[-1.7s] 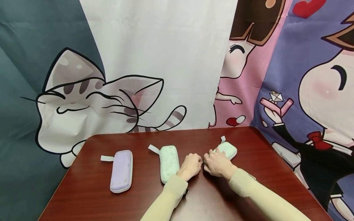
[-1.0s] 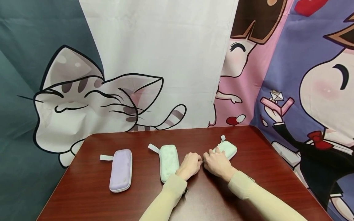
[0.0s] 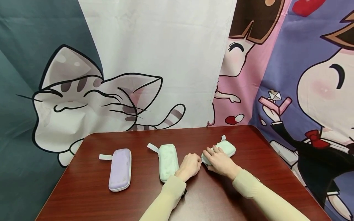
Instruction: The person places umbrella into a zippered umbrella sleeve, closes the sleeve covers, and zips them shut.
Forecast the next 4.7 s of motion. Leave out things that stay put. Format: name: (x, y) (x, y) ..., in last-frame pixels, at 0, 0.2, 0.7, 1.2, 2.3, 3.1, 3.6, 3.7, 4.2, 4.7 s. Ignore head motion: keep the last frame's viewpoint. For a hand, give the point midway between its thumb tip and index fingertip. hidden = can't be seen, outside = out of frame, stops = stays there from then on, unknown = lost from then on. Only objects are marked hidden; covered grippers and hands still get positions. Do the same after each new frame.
right hand: (206, 160) (205, 160) (212, 158) (211, 158) (208, 160) (206, 157) (209, 158) (212, 159) stops

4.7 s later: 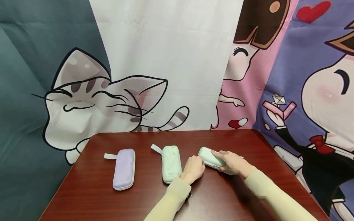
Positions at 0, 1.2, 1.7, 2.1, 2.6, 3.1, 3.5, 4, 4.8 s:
mint green zippered umbrella case: (217, 161) (214, 163) (213, 163) (211, 162) (208, 159) (208, 158) (206, 157) (209, 158) (212, 158)
left hand: (202, 168) (202, 168) (199, 166) (199, 166) (195, 167) (194, 167) (191, 164) stops
right hand: (215, 161) (214, 158) (210, 157) (210, 155) (209, 151) (210, 154) (210, 155) (215, 157) (218, 160)

